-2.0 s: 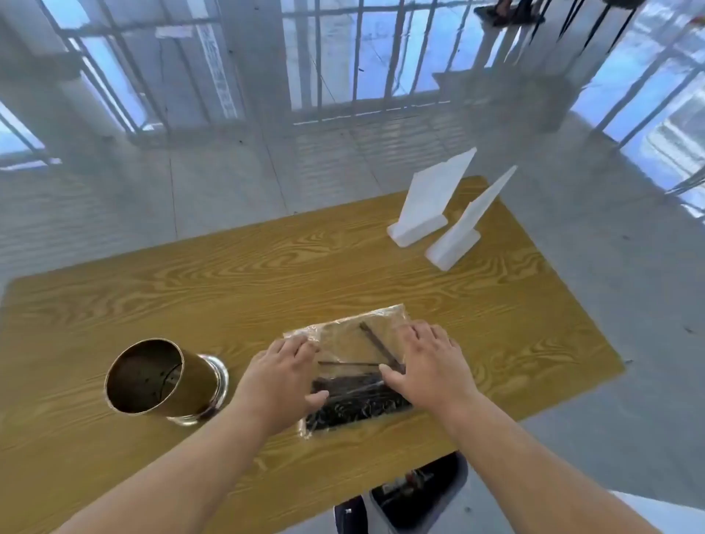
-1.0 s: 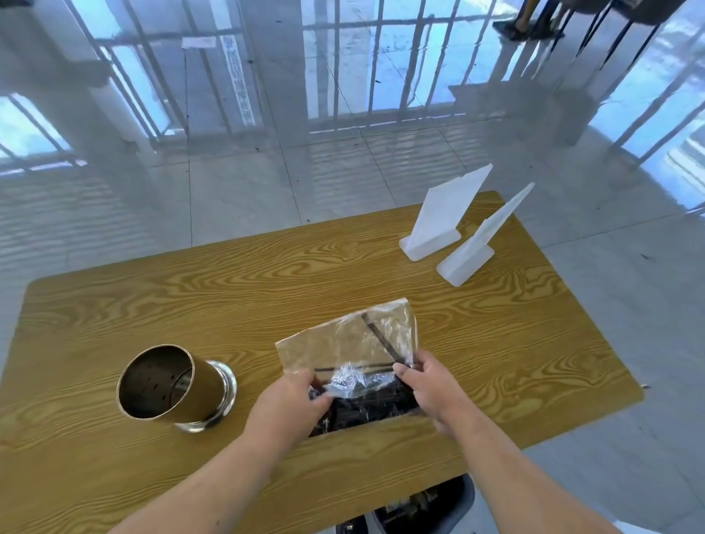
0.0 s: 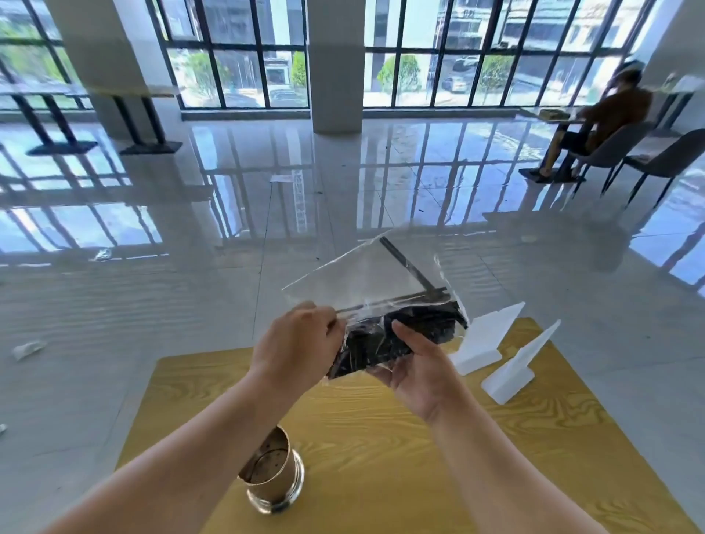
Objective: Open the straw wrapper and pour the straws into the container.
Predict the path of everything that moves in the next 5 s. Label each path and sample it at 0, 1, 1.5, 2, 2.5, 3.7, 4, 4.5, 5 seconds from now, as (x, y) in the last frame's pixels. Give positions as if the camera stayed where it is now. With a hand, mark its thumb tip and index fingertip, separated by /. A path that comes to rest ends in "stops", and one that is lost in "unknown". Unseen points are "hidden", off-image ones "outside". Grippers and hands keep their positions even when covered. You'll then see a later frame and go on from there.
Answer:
clear plastic bag: (380, 303) (311, 314) (319, 306) (317, 307) (324, 292) (329, 277) (325, 245) (318, 263) (307, 285)
bunch of black straws: (394, 334) (388, 364) (390, 361) (386, 357) (388, 348) (389, 330) (400, 329) (394, 326) (404, 312)
left hand: (341, 315)/(330, 336) (210, 268)/(182, 236) (254, 246)/(254, 289) (307, 280)/(337, 246) (360, 263)/(364, 266) (306, 244)/(325, 249) (216, 98)/(236, 125) (237, 185)/(235, 173) (215, 197)/(217, 205)
right hand: (386, 327)/(378, 323) (382, 365)/(377, 359) (386, 361)/(374, 352) (380, 354)/(368, 343) (380, 345)/(370, 331) (388, 322)/(373, 313) (399, 320)/(382, 310) (397, 317)/(383, 304) (413, 294)/(402, 279)

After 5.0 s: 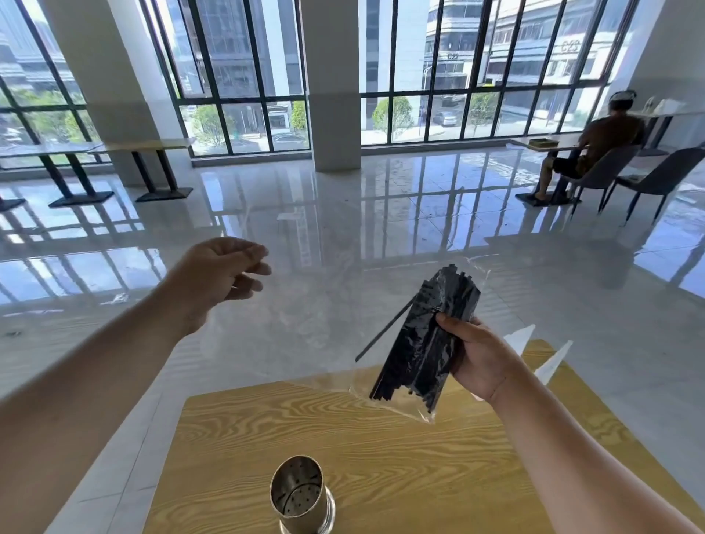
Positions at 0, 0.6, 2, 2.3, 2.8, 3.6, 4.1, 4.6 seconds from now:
clear plastic bag: (342, 319) (324, 333) (331, 314) (336, 300) (350, 330) (375, 396) (363, 407) (351, 405)
bunch of black straws: (427, 339) (422, 349) (372, 351) (373, 346) (377, 382) (412, 446) (396, 456) (357, 460)
left hand: (263, 249)/(265, 255) (255, 261)/(253, 268) (230, 306)/(241, 313) (235, 309)/(243, 320) (235, 287)/(238, 312) (268, 388)/(273, 396) (271, 425)/(273, 430) (257, 424)/(258, 430)
right hand: (434, 322)/(422, 309) (440, 292)/(413, 308) (432, 274)/(426, 287) (441, 248)/(434, 261) (459, 279)/(454, 293) (462, 339)/(459, 353) (433, 353)/(429, 364) (418, 348)/(415, 359)

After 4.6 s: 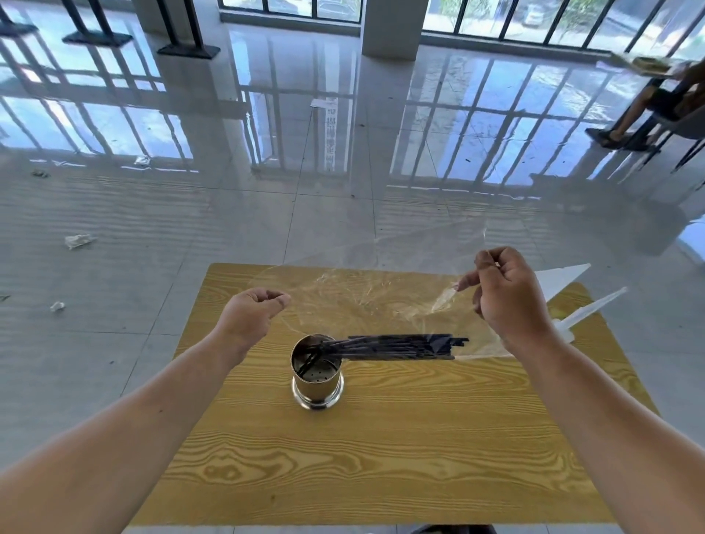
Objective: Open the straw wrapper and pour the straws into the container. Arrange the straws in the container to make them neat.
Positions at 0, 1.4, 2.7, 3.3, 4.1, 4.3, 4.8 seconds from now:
clear plastic bag: (391, 297) (362, 277) (328, 262) (316, 261) (319, 250) (321, 249) (355, 221)
bunch of black straws: (388, 348) (353, 349) (333, 349) (320, 356) stops
left hand: (288, 296)/(288, 302) (271, 318)/(276, 323) (271, 329)/(274, 333) (266, 325)/(272, 328) (267, 321)/(269, 326) (272, 322)/(273, 327) (286, 314)/(287, 315)
right hand: (483, 253)/(476, 263) (412, 205)/(412, 221) (331, 176)/(340, 192) (314, 168)/(323, 186) (334, 160)/(343, 178) (337, 163)/(344, 182) (401, 111)/(406, 132)

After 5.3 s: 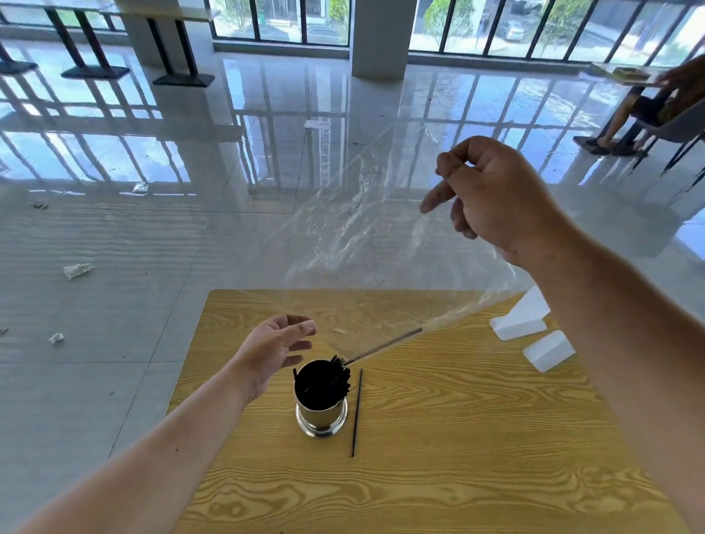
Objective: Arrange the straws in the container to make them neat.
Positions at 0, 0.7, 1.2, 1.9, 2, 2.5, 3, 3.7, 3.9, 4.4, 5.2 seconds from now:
clear plastic bag: (383, 253) (344, 269) (354, 255) (353, 249) (351, 245) (334, 229) (329, 238) (383, 266) (403, 274) (443, 310) (472, 364)
left hand: (312, 324)/(313, 323) (283, 349)/(291, 348) (287, 361)/(292, 352) (326, 367)/(333, 356) (335, 363)/(338, 359) (334, 349)/(347, 343) (339, 361)/(341, 354) (306, 354)/(323, 351) (322, 342)/(331, 346) (354, 328)/(354, 331) (389, 348)/(383, 335)
right hand: (444, 158)/(443, 179) (390, 176)/(394, 195) (395, 162)/(397, 182) (396, 152)/(401, 169) (392, 147)/(399, 163) (369, 126)/(374, 146) (359, 137)/(367, 154) (474, 166)/(473, 181) (513, 193)/(509, 208) (557, 281)/(549, 285) (534, 422)/(537, 421)

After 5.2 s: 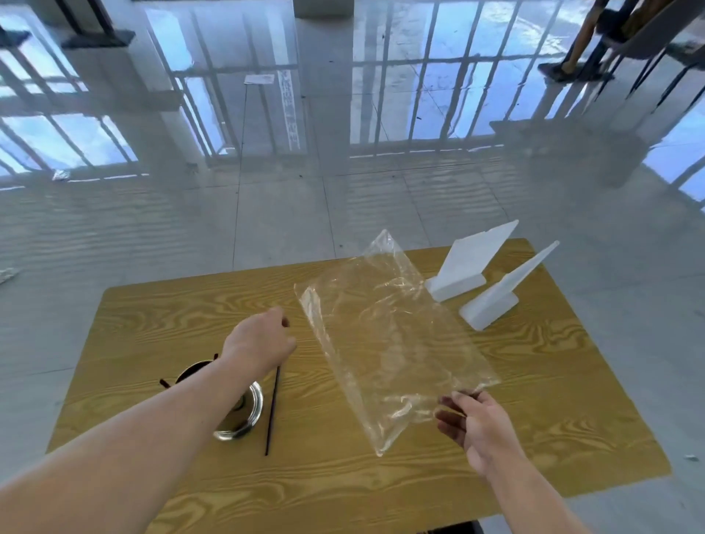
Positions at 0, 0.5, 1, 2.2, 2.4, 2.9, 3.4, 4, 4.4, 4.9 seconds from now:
clear plastic bag: (391, 339) (386, 378) stops
bunch of black straws: (196, 377) (196, 377) (196, 377) (191, 394) (205, 390) (200, 387) (194, 393) (193, 393) (189, 394) (174, 396)
single black straw: (272, 411) (273, 407) (287, 398) hidden hidden hidden hidden hidden hidden hidden
left hand: (289, 336)/(284, 322) (269, 382)/(274, 377) (287, 396)/(289, 383) (162, 404)/(175, 371) (172, 391)/(177, 384) (194, 398)/(205, 356) (192, 377)/(180, 384) (188, 376)/(184, 377) (194, 372)/(185, 360) (204, 363)/(191, 369)
right hand: (453, 397)/(455, 396) (421, 470)/(430, 484) (375, 439)/(388, 447) (201, 384)/(211, 366) (193, 419)/(234, 372) (204, 380)/(199, 373) (201, 377)/(199, 375) (210, 370)/(202, 375) (203, 366)/(199, 368) (181, 353)/(171, 360)

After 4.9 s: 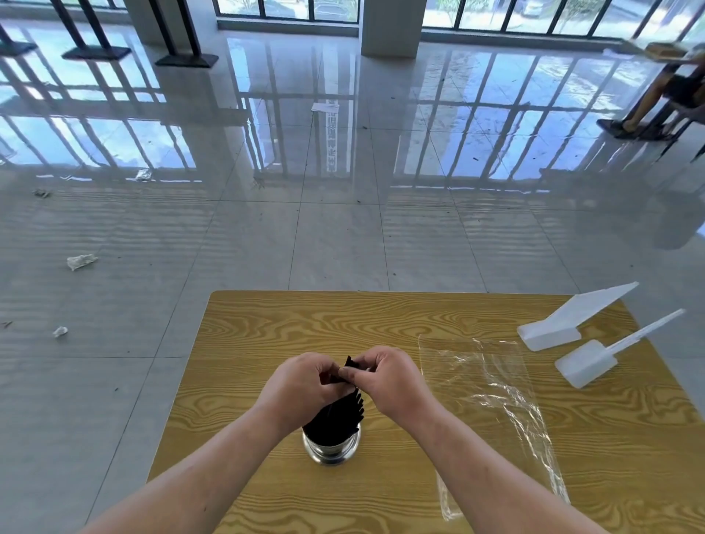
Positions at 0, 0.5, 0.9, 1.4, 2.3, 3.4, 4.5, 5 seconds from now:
single black straw: hidden (358, 365) (359, 367) (383, 331) (333, 339) hidden hidden hidden
pair of black straws: hidden (339, 382) (338, 380) (339, 368) (325, 358) (338, 361) hidden hidden
left hand: (352, 383)/(338, 386) (350, 377)/(348, 380) (348, 377)/(348, 377) (347, 349)/(344, 358) (329, 333)/(333, 335) (351, 342)/(350, 349) (322, 393)/(315, 395) (330, 385)/(330, 386)
right hand: (338, 370)/(341, 377) (346, 368)/(344, 374) (357, 347)/(355, 364) (434, 359)/(421, 355) (360, 392)/(348, 375) (334, 376)/(342, 391) (344, 392)/(342, 387) (347, 399)/(345, 400)

